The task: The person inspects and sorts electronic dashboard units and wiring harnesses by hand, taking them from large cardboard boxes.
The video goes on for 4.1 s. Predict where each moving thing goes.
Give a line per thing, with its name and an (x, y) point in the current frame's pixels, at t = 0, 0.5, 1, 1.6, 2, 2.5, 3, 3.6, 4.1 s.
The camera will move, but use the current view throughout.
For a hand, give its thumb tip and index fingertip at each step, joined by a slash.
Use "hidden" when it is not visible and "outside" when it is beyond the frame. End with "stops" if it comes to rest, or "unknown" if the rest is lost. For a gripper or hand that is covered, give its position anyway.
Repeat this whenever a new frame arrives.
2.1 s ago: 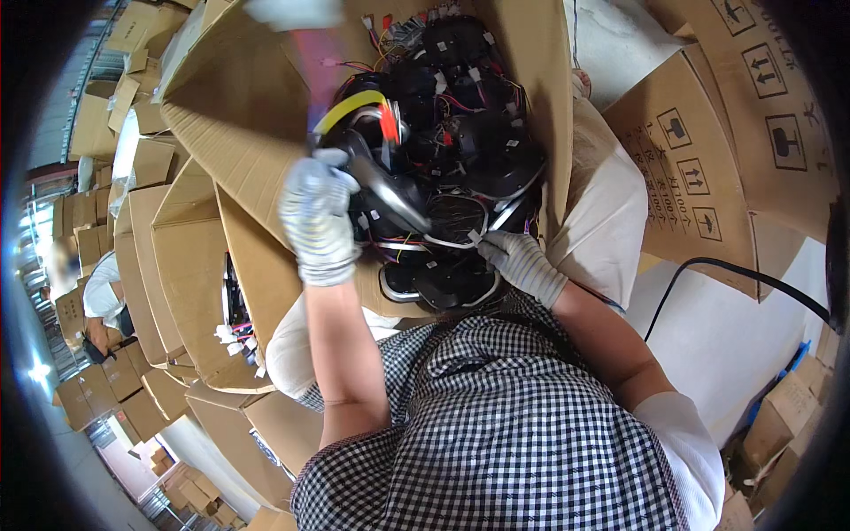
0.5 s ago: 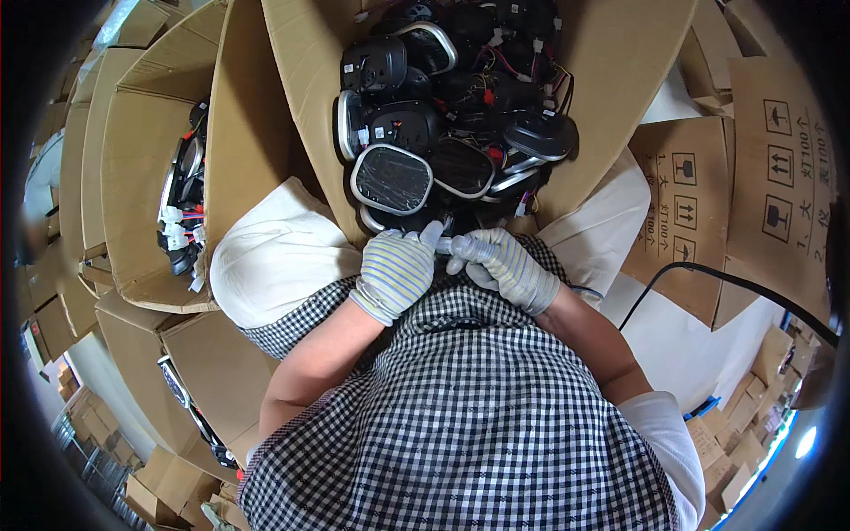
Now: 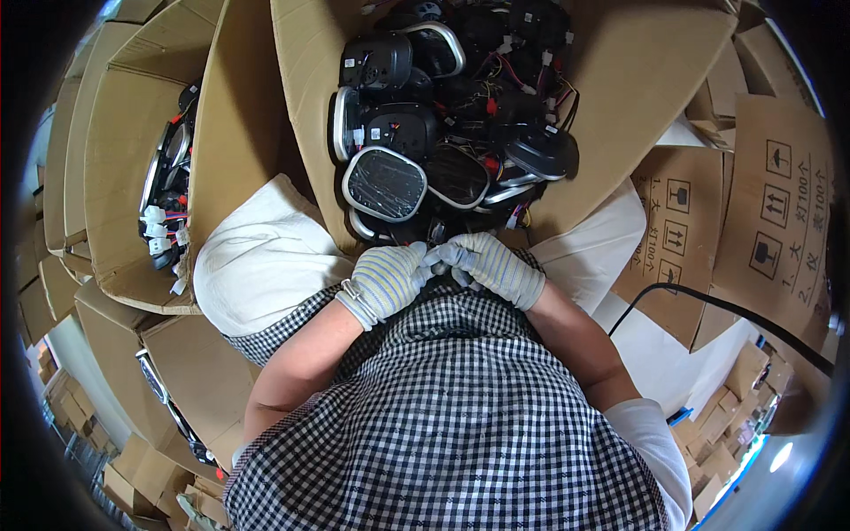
test cable with white connector: (436, 256) (468, 177) (491, 78) (545, 228) (474, 201) (455, 271) (456, 263) (517, 136) (525, 102)
left hand: (427, 269)/(417, 258) (415, 247)/(401, 242) (425, 211)/(425, 206) (422, 209)/(434, 182) (437, 222)/(447, 199) (442, 273)/(447, 262) (444, 266)/(448, 259) (440, 250)/(447, 238) (435, 205)/(431, 209)
right hand: (445, 249)/(435, 262) (480, 176)/(464, 187) (489, 91)/(478, 90) (427, 247)/(430, 235) (489, 210)/(471, 221) (468, 280)/(468, 276) (465, 265)/(465, 265) (524, 153)/(518, 158) (529, 87)/(524, 88)

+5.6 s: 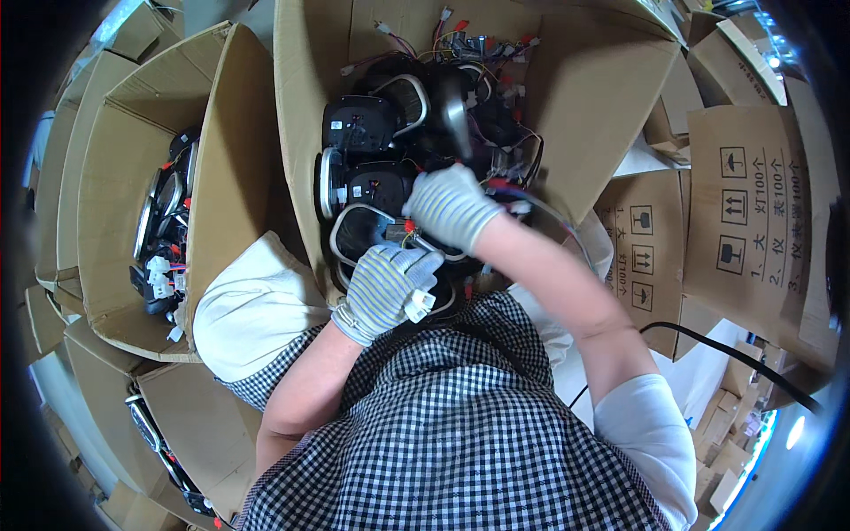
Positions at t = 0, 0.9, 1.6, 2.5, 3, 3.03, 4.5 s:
test cable with white connector: (521, 202) (534, 279) (499, 270) (432, 303) (487, 180) (497, 158) (450, 208)
black dashboard unit with silver rim: (361, 232) (377, 238) (383, 238) (371, 242) (383, 238) (383, 237) (368, 241)
black dashboard unit with silver rim: (438, 243) (442, 223) hidden (441, 246) (446, 239) (446, 238) hidden
black dashboard unit with silver rim: (452, 119) (427, 166) (439, 171) (409, 198) (419, 193) (421, 193) (412, 219)
black dashboard unit with silver rim: hidden hidden hidden (487, 165) (487, 165) (487, 165) (440, 171)
left hand: (427, 279)/(436, 257) (448, 261)/(448, 245) (442, 272)/(457, 252) (412, 305)/(419, 304) (420, 299)/(428, 293) (419, 301)/(430, 293) (429, 249)/(425, 215)
right hand: (420, 208)/(429, 203) (457, 266)/(464, 253) (510, 280)/(488, 284) (440, 304)/(442, 309) (492, 195)/(486, 201) (493, 174)/(488, 181) (448, 223)/(425, 217)

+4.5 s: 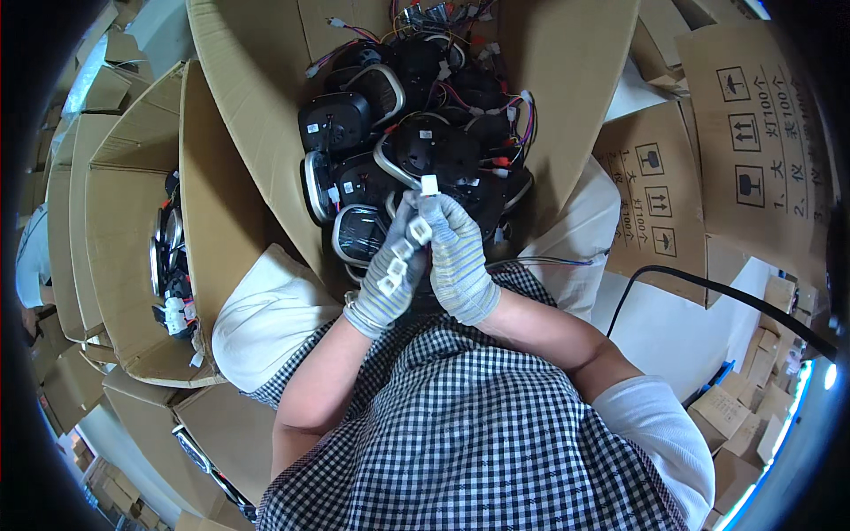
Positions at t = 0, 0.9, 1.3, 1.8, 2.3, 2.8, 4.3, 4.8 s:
test cable with white connector: (429, 186) (446, 198) (436, 186) (433, 259) (447, 273) (445, 271) (396, 273) (413, 312)
black dashboard unit with silver rim: (360, 235) (355, 228) (352, 224) (361, 229) (355, 233) (355, 232) (351, 219) (352, 221)
black dashboard unit with silver rim: (402, 203) hidden hidden (411, 207) (410, 219) (416, 222) hidden hidden
black dashboard unit with silver rim: (428, 149) (436, 140) (433, 138) (436, 134) (432, 136) (362, 163) stops
black dashboard unit with silver rim: (483, 199) (483, 199) (483, 199) (483, 199) (483, 199) (483, 199) (423, 169) (438, 165)
left hand: (421, 231)/(413, 197) (384, 213)/(388, 196) (398, 227)/(405, 217) (423, 264)/(427, 255) (430, 278)/(431, 272) (429, 276)/(437, 269) (380, 231)/(384, 205) (347, 208)/(365, 203)
right hand: (428, 202)/(406, 200) (457, 211)/(432, 217) (439, 202)/(425, 210) (446, 268)/(446, 270) (433, 149)/(456, 118) (456, 255)/(449, 253) (405, 278)/(409, 272) (431, 314)/(420, 305)

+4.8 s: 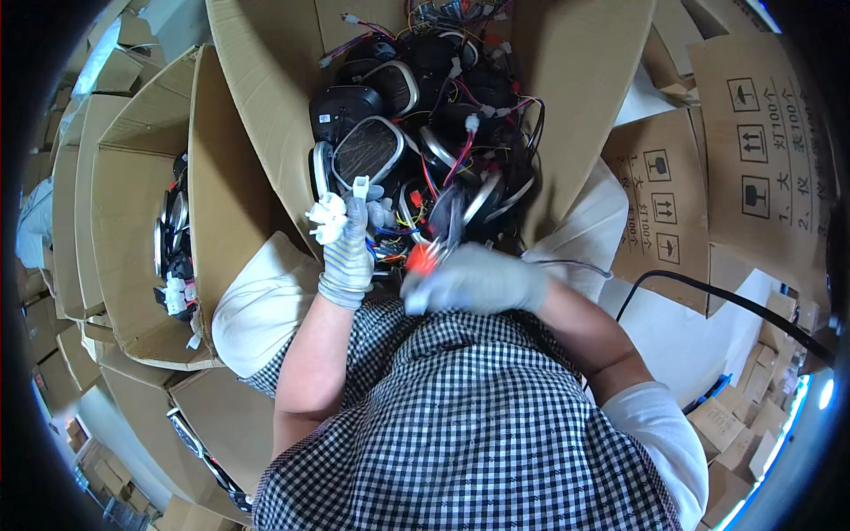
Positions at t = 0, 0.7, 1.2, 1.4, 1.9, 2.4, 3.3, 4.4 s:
test cable with white connector: (417, 303) (425, 233) (421, 278) (420, 285) (434, 277) (418, 247) (408, 249) (403, 240)
black dashboard unit with silver rim: (360, 209) (360, 211) (366, 225) (368, 226) (369, 223) (370, 209) hidden (354, 216)
black dashboard unit with silver rim: (368, 151) (372, 152) (369, 158) (372, 160) (381, 155) (379, 153) (347, 183) (364, 179)
black dashboard unit with silver rim: (449, 157) (457, 146) (458, 157) (465, 156) (469, 157) (464, 133) (462, 177) (443, 175)
black dashboard unit with silver rim: hidden hidden hidden hidden hidden (505, 179) (399, 148) (393, 137)
left hand: (356, 195)/(374, 193) (395, 228)/(398, 220) (404, 273)/(410, 268) (398, 273)/(409, 266) (420, 284)/(423, 269) (413, 236)/(423, 219) (400, 226)/(410, 213) (397, 242)/(409, 227)
right hand: (435, 306)/(424, 296) (449, 227)/(446, 220) (439, 259)/(442, 251) (484, 171)/(493, 154) (410, 229)/(413, 176) (522, 104)/(498, 133) (437, 261)/(423, 238) (439, 232)/(439, 221)

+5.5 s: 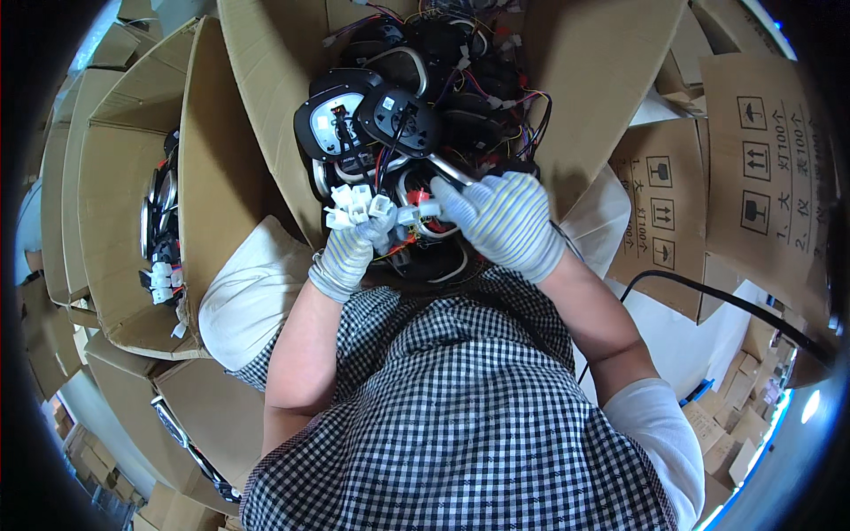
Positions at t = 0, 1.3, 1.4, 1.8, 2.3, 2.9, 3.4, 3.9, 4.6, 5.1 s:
test cable with white connector: (428, 210) (451, 258) (454, 261) (454, 280) (428, 233) (408, 168) (422, 259) (473, 225) (449, 234) (444, 238)
black dashboard unit with silver rim: (452, 169) hidden hidden hidden (446, 157) (450, 171) (455, 186) (457, 184) (461, 177) (463, 175)
black dashboard unit with silver rim: (398, 121) (392, 116) (407, 110) (398, 105) (386, 92) (389, 93) (374, 110) (379, 106) (382, 107) (388, 106)
black dashboard unit with silver rim: hidden hidden hidden hidden (463, 132) (451, 150) (458, 144) (461, 146) (459, 136) (464, 134)
left hand: (397, 221)/(392, 214) (425, 254)/(434, 243) (433, 264)/(439, 256) (431, 280)/(442, 266) (401, 227)/(417, 220) (371, 186)/(377, 179) (428, 267)/(438, 229) (416, 233)/(417, 217) (411, 233)/(421, 217) (417, 242)/(416, 222)
right hand: (456, 211)/(443, 184) (398, 153)/(419, 95) (415, 142)/(437, 93) (428, 120)/(406, 104) (467, 219)/(447, 215) (402, 179)/(393, 175) (415, 288)/(409, 280) (469, 244)/(459, 210) (458, 251)/(447, 277) (465, 239)/(431, 286)

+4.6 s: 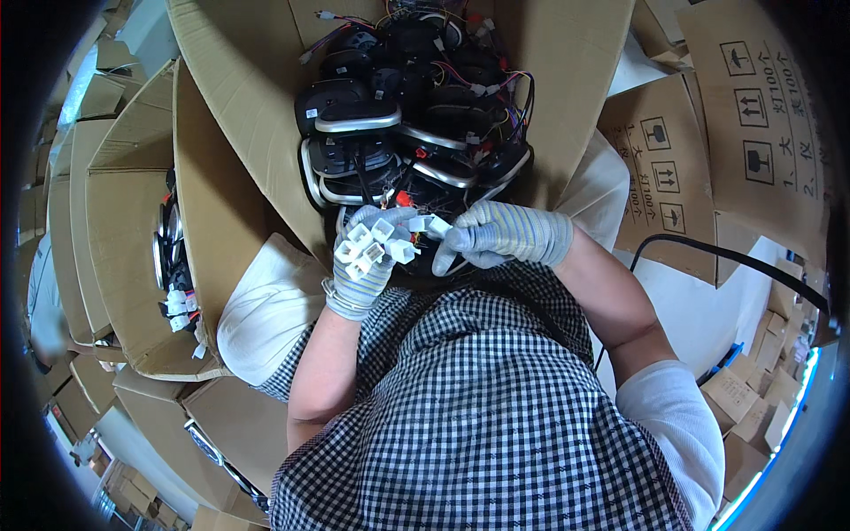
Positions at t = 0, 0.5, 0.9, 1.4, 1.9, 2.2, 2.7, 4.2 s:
test cable with white connector: (438, 228) (434, 233) (428, 231) (426, 229) (444, 268) (446, 298) (441, 251) (532, 136)
black dashboard unit with silver rim: hidden hidden hidden hidden (366, 231) (369, 240) (371, 223) (365, 430)
black dashboard unit with silver rim: (445, 170) (446, 167) (448, 164) (449, 161) (448, 174) (449, 191) (438, 172) (411, 272)
black dashboard unit with silver rim: (356, 115) (361, 114) (366, 111) (369, 110) (363, 128) (360, 146) (372, 116) (268, 275)
black dashboard unit with silver rim: (433, 130) (436, 127) (443, 123) (446, 121) (440, 137) (431, 156) (445, 127) (381, 167)
left hand: (405, 232)/(412, 215) (410, 241)/(407, 221) (402, 239)/(406, 224) (403, 239)/(400, 228) (417, 275)/(429, 265) (413, 308)/(429, 299) (420, 265)/(426, 257) (119, 408)/(118, 286)
right hand: (448, 243)/(445, 271) (456, 231)/(427, 282) (453, 222)/(434, 272) (448, 217)/(434, 259) (437, 234)/(447, 250) (435, 148)/(454, 138) (452, 179)/(450, 165) (528, 178)/(497, 171)

